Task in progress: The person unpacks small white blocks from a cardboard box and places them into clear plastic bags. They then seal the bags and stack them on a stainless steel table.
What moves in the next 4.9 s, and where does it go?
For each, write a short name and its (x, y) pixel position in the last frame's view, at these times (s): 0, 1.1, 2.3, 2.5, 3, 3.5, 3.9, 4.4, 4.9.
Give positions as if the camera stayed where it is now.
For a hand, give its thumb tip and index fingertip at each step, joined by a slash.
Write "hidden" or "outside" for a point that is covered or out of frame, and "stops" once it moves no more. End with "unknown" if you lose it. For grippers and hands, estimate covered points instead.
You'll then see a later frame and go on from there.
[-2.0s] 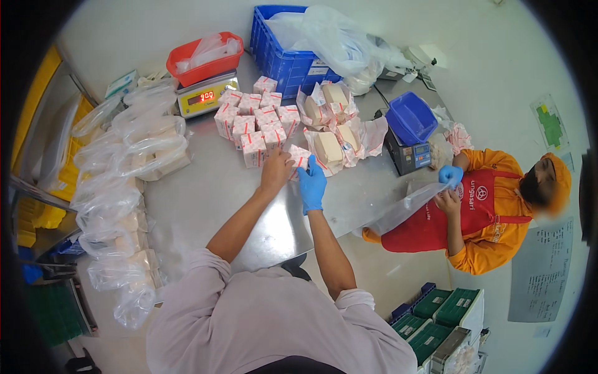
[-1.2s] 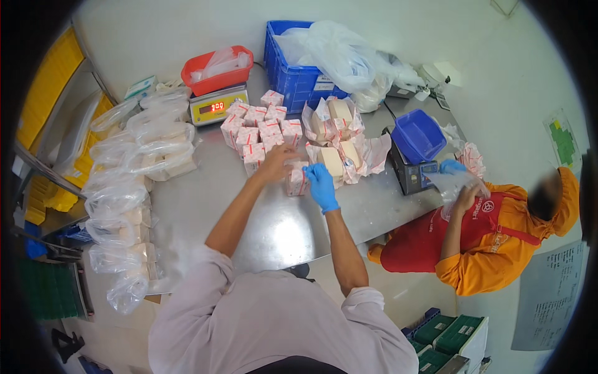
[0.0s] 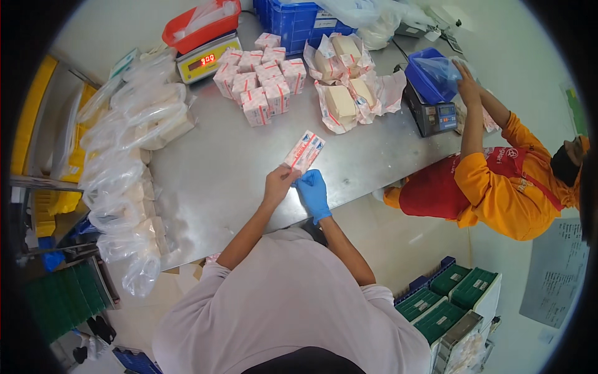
butter block in red-and-white wrapper: (305, 152) (311, 176) (335, 151) (334, 152) (335, 150) (333, 153) (329, 158) (326, 161) (334, 166)
left hand: (297, 173)/(296, 172) (296, 183)/(316, 162) (322, 181)/(323, 170) (320, 179)/(324, 174) (316, 173)/(309, 174) (311, 177)/(305, 179) (298, 172)/(295, 177) (305, 139)/(298, 142) (317, 161)/(314, 170)
right hand: (297, 180)/(302, 177) (302, 191)/(303, 190) (342, 175)/(353, 169) (335, 171)/(339, 167) (325, 178)/(329, 171) (321, 173)/(325, 181) (336, 188)/(330, 191) (349, 153)/(355, 156) (349, 170)/(350, 167)

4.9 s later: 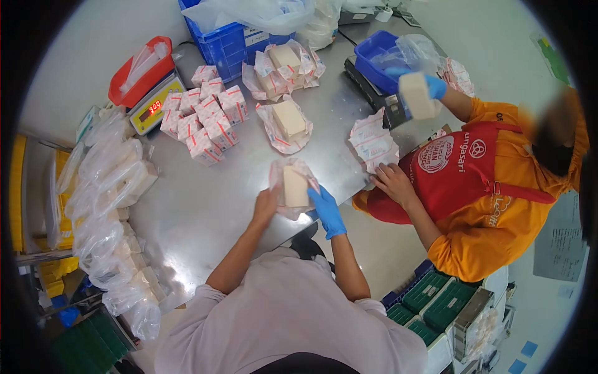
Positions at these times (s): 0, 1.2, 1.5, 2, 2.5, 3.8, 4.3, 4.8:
butter block in red-and-white wrapper: (295, 186) (329, 105) stops
butter block in red-and-white wrapper: (205, 148) (218, 167) (232, 195) (217, 193) (212, 194) (226, 206) (223, 194) (223, 203)
left hand: (279, 185)/(280, 193) (226, 178)/(211, 157) (236, 208)/(224, 193) (199, 200)/(192, 196) (219, 198)/(210, 194) (227, 227)/(226, 227) (216, 219)/(214, 220) (228, 228)/(226, 228)
right hand: (312, 188)/(315, 182) (247, 193)/(257, 163) (241, 206)/(248, 175) (232, 213)/(231, 216) (225, 194)/(226, 171) (240, 225)/(236, 220) (232, 219)/(240, 222) (230, 226)/(237, 221)

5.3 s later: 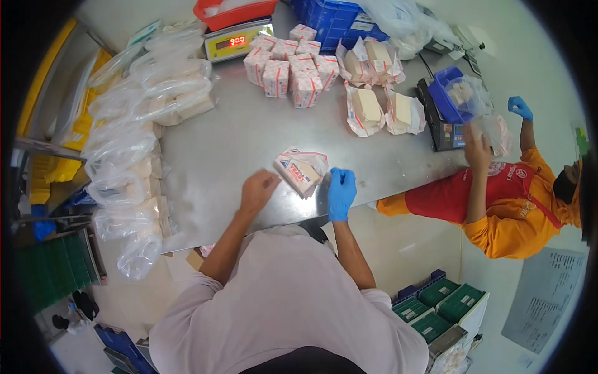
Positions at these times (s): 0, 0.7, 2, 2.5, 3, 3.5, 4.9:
butter block in red-and-white wrapper: (302, 171) (304, 153) (308, 141) (303, 135) (300, 135) (303, 128) (328, 162)
left hand: (282, 186)/(281, 175) (301, 178)/(290, 161) (293, 164)/(289, 170) (287, 161)/(281, 160) (287, 166)/(282, 164) (290, 150)/(289, 145) (311, 162)/(311, 167)
right hand: (331, 172)/(332, 174) (322, 184)/(336, 173) (315, 158)/(318, 155) (311, 152)/(317, 149) (294, 168)/(296, 173) (301, 155)/(298, 159) (342, 168)/(340, 162)

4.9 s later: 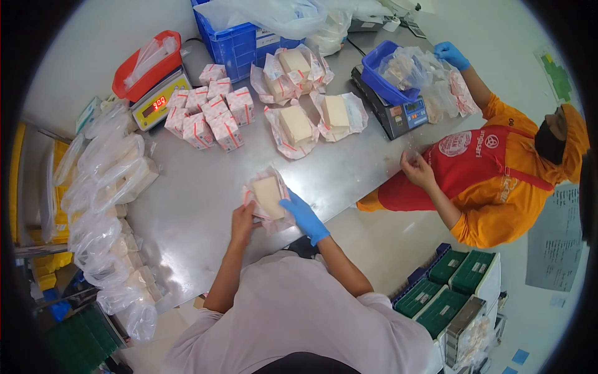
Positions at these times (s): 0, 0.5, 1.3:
butter block in red-and-white wrapper: (269, 197) (320, 157) (320, 157)
butter block in red-and-white wrapper: (227, 132) (227, 132) (230, 186)
left hand: (255, 201)/(260, 203) (251, 134)/(221, 129) (226, 192)/(219, 188)
right hand: (284, 199)/(286, 189) (343, 152)/(342, 145) (236, 194)/(237, 170)

